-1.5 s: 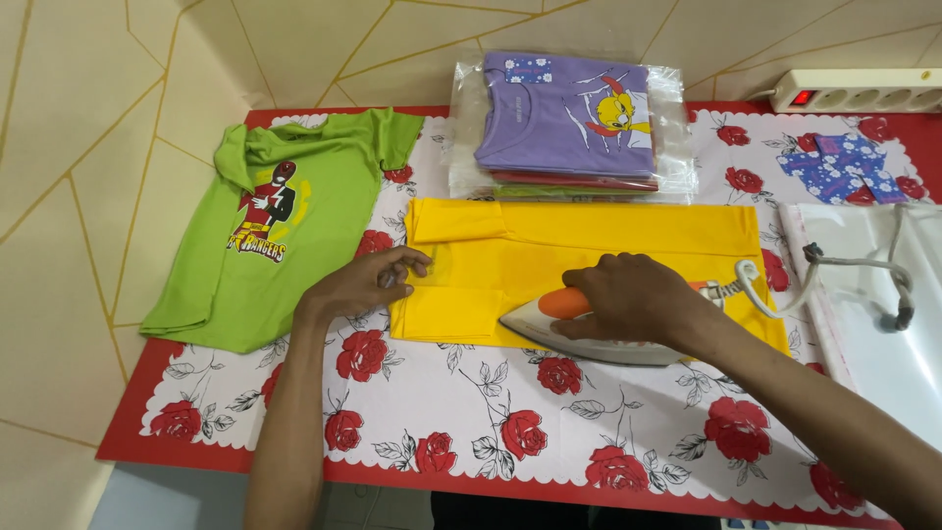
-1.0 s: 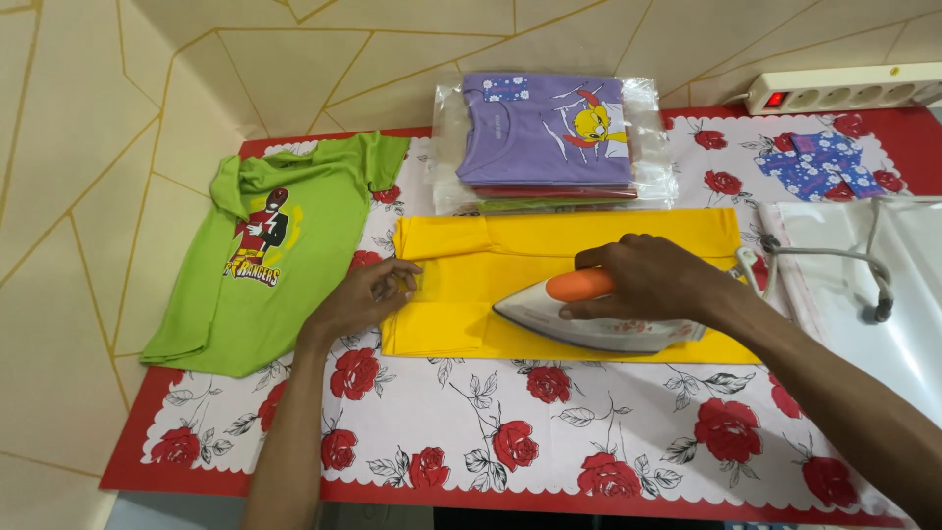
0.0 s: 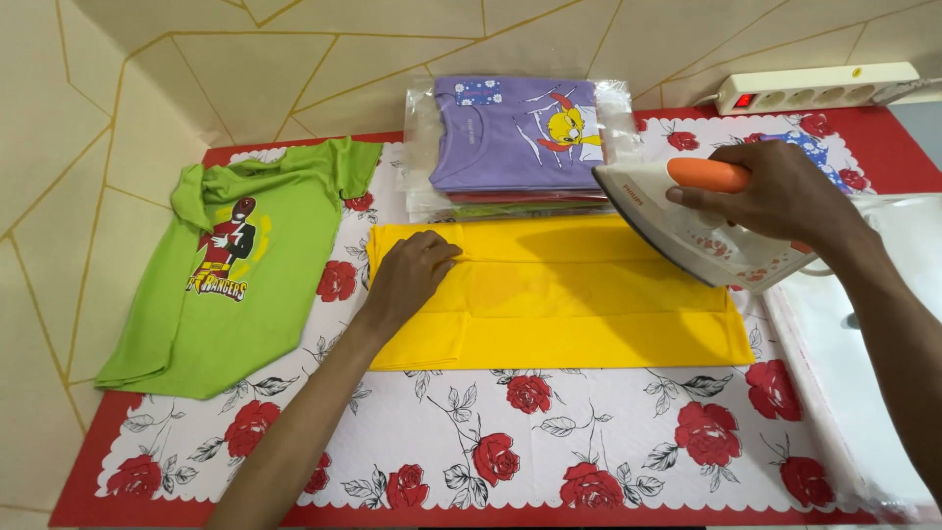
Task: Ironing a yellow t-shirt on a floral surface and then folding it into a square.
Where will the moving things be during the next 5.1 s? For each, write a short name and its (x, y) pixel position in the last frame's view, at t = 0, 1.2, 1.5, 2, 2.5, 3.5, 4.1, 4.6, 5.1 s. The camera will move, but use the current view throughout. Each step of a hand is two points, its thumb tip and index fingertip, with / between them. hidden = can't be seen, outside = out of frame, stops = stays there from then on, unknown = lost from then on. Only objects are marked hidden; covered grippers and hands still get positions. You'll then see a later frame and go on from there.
white iron with orange handle: (704, 221) (783, 85) (778, 89) (758, 100) (763, 100) (746, 114) stops
yellow t-shirt with pink print: (556, 294) (556, 294) (556, 294) (556, 294) (556, 294) (554, 297) (545, 296) (510, 329) (512, 336)
left hand: (453, 259)/(457, 246) (463, 296)/(471, 252) (465, 297)/(472, 252) (467, 298)/(473, 253) (467, 300)/(471, 251) (379, 347)/(359, 348) (366, 351)/(364, 357) (313, 398)/(314, 400) (316, 408)/(309, 404)
right hand: (674, 199)/(724, 210) (843, 22)/(828, 65) (827, 48)/(822, 81) (802, 74)/(795, 111) (800, 90)/(785, 108) (465, 258)/(461, 238) (514, 349)/(497, 297) (478, 394)/(459, 338) (355, 283)/(321, 253)

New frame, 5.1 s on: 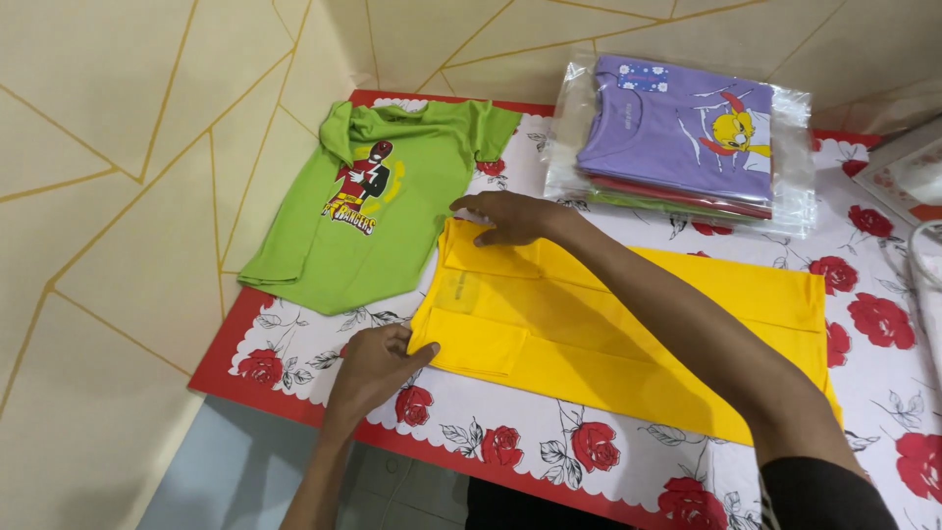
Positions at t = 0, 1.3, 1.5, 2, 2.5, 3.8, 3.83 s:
yellow t-shirt with pink print: (626, 331) (660, 335) (669, 337) (688, 332) (688, 339) (696, 344) (695, 344)
left hand: (429, 349)/(417, 344) (547, 339)/(531, 334) (598, 346)/(579, 336) (714, 380)/(696, 377) (775, 421)/(773, 411) (839, 463)/(812, 445) (841, 469)/(812, 446)
right hand: (481, 242)/(453, 207) (581, 215)/(567, 212) (613, 219)/(597, 215) (703, 243)/(693, 232) (782, 268)/(759, 260) (815, 281)/(786, 274) (820, 283)/(790, 276)

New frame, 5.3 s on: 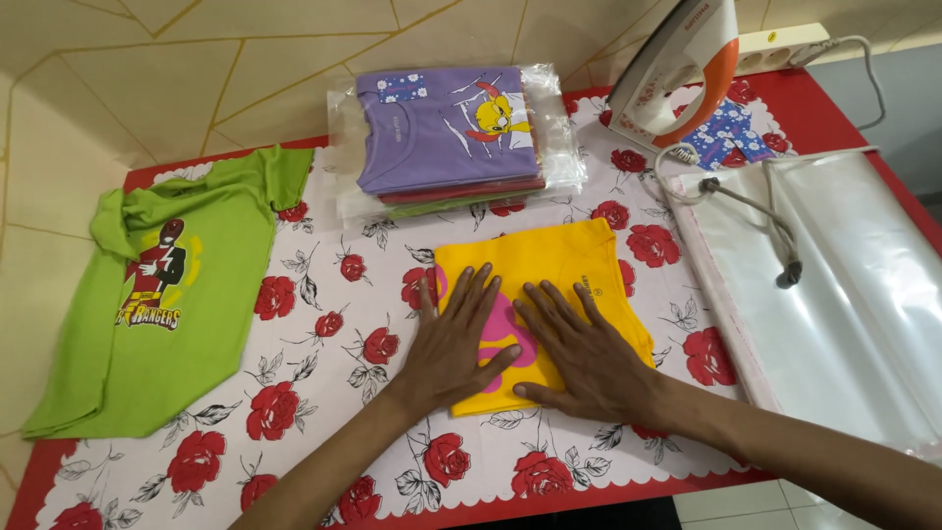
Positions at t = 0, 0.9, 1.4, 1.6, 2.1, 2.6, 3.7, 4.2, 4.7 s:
yellow t-shirt with pink print: (537, 314) (529, 324) (498, 332) (503, 325) (506, 322) (510, 316) (503, 336) stops
left hand: (520, 351)/(503, 284) (428, 274)/(429, 260) (409, 385)/(401, 366) (431, 397)/(418, 384) (410, 268)/(401, 236) (417, 257)/(419, 249) (419, 408)/(402, 410) (437, 343)/(423, 289) (461, 359)/(449, 289)
right hand: (512, 392)/(508, 311) (554, 259)/(551, 223) (463, 251)/(433, 237) (459, 254)/(423, 242) (571, 246)/(566, 214) (549, 220)/(544, 201) (564, 245)/(560, 228) (673, 85)/(724, 58) (715, 72)/(712, 92)

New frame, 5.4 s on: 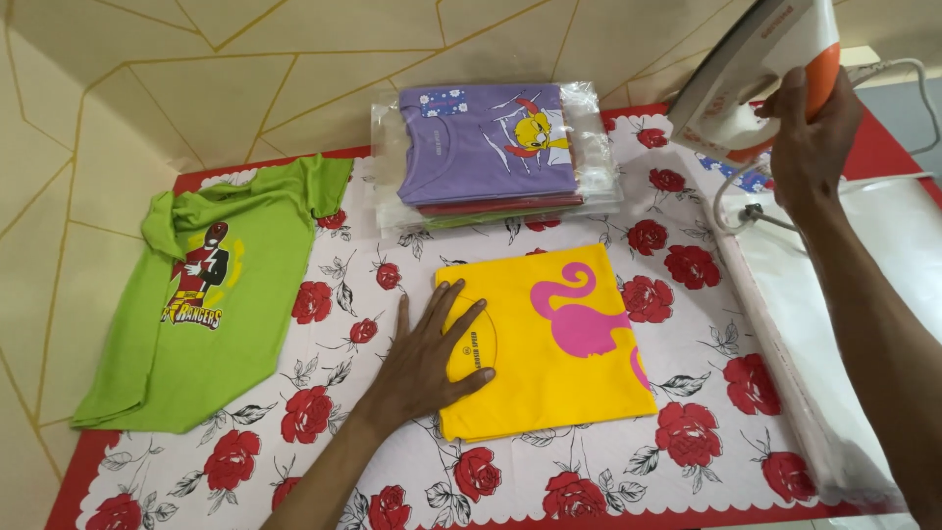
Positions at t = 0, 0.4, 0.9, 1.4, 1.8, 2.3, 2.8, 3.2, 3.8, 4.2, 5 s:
white iron with orange handle: (757, 85) (614, 227) (549, 271) (546, 270) (540, 273) (530, 275) (527, 273) (529, 265) (543, 268) (559, 258) (593, 260)
left hand: (493, 372)/(483, 302) (491, 379)/(463, 305) (487, 377)/(438, 289) (480, 363)/(437, 281) (481, 363)/(435, 280) (483, 362)/(434, 278) (482, 362)/(428, 278) (483, 362)/(432, 278) stops
right hand: (795, 66)/(782, 72) (596, 220)/(610, 191) (508, 277)/(528, 246) (498, 272)/(520, 238) (490, 269)/(514, 236) (481, 276)/(505, 243) (484, 286)/(496, 250) (473, 265)/(498, 227) (501, 281)/(514, 246) (508, 261)/(529, 227) (540, 254)/(562, 225)

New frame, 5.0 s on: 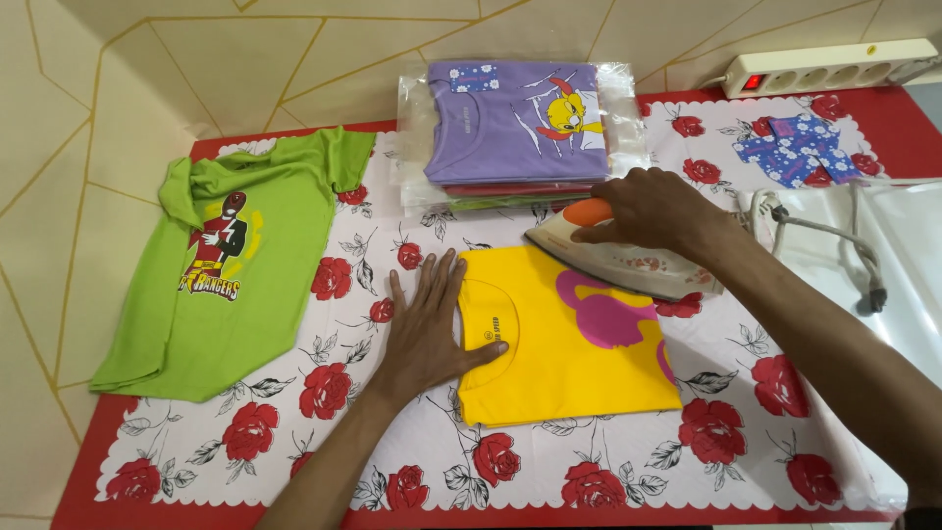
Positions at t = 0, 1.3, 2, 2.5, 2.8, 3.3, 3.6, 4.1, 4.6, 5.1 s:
white iron with orange handle: (624, 250) (611, 271) (612, 280) (613, 299) (611, 302) (646, 273) (651, 253) (666, 252) (617, 356) (625, 370)
left hand: (508, 349)/(466, 261) (485, 315)/(465, 262) stops
right hand: (573, 241)/(596, 213) (580, 284)/(587, 253) (594, 299)/(589, 267) (590, 320)/(587, 286) (584, 322)/(586, 287) (598, 268)/(622, 246) (603, 255)/(623, 228) (615, 246)/(642, 222) (589, 373)/(595, 338) (605, 397)/(596, 351)

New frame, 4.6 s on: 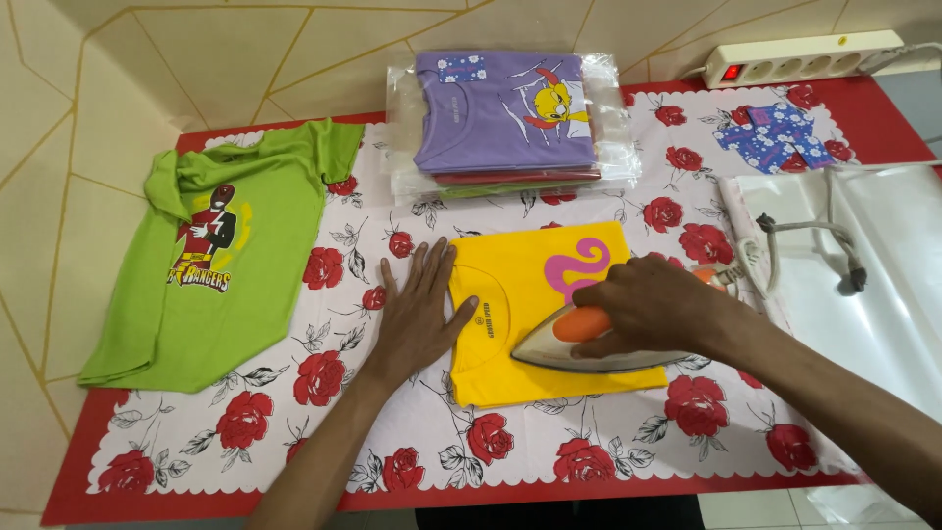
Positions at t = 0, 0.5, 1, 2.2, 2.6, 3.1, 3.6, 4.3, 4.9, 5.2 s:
white iron with orange handle: (603, 336) (611, 349) (605, 348) (559, 362) (551, 363) (550, 369) (563, 353) stops
right hand: (576, 352)/(582, 319) (592, 375)/(584, 332) (585, 372)/(578, 334) (536, 385)/(539, 340) (527, 386)/(530, 338) (524, 399)/(521, 353) (528, 366)/(541, 323) (527, 352)/(539, 309) (524, 361)/(532, 316) (534, 373)/(535, 328)

